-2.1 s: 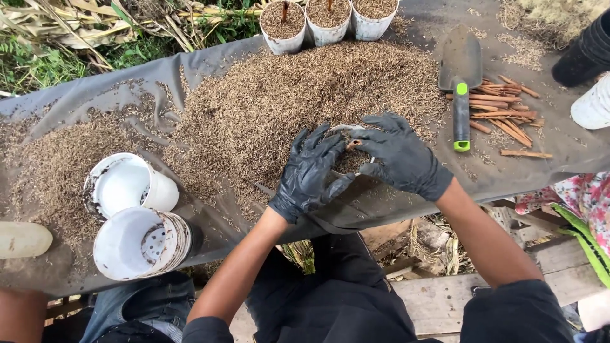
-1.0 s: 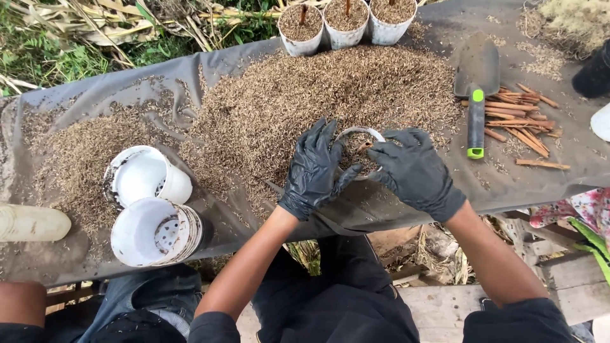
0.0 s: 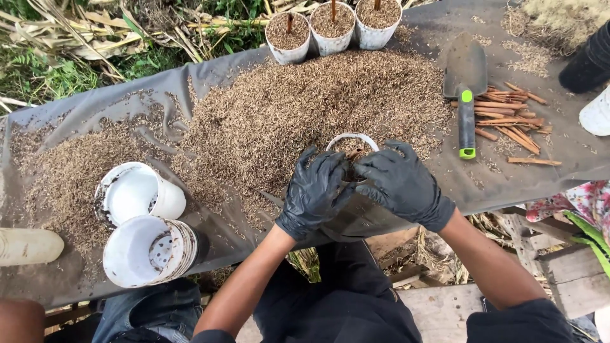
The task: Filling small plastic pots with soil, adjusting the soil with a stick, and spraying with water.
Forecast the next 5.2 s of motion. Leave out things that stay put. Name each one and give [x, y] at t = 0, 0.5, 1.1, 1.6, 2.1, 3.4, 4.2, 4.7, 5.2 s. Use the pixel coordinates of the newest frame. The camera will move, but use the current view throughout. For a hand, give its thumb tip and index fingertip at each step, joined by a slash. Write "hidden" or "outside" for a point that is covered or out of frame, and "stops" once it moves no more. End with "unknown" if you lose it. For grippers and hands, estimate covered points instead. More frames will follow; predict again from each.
left hand: [354, 183]/[348, 165] [354, 188]/[350, 160] [354, 174]/[361, 145] [354, 185]/[351, 163] [364, 187]/[344, 139] [375, 170]/[337, 128] [332, 138]/[326, 117] [332, 143]/[329, 116] [328, 138]/[318, 115]
right hand: [353, 192]/[358, 168] [355, 190]/[359, 158] [357, 186]/[362, 155] [383, 143]/[387, 118] [364, 137]/[370, 99] [356, 113]/[365, 95] [342, 109]/[348, 90] [349, 104]/[338, 105] [398, 99]/[348, 111]

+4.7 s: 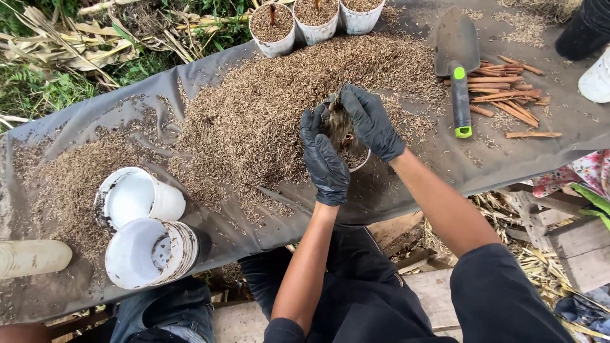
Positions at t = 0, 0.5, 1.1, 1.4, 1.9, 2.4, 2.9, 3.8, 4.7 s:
left hand: [323, 135]/[318, 107] [318, 131]/[306, 108] [350, 164]/[347, 129] [353, 177]/[347, 147] [353, 185]/[343, 149] [364, 171]/[350, 121] [348, 180]/[343, 143] [346, 183]/[344, 147] [341, 176]/[340, 139]
right hand: [336, 94]/[326, 96] [385, 85]/[337, 101] [378, 136]/[351, 112] [363, 171]/[353, 139] [356, 181]/[350, 151] [354, 167]/[349, 133] [354, 184]/[348, 147] [354, 175]/[350, 147] [355, 171]/[351, 138]

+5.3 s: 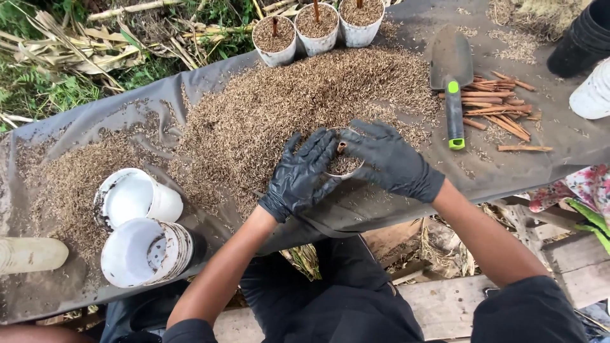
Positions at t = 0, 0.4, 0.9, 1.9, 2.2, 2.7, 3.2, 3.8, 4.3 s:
right hand: [352, 173]/[343, 140] [363, 106]/[376, 80] [353, 122]/[355, 93] [353, 128]/[348, 108] [350, 129]/[346, 113] [359, 132]/[358, 99] [350, 124]/[355, 104] [348, 125]/[355, 111] [354, 119]/[361, 112]

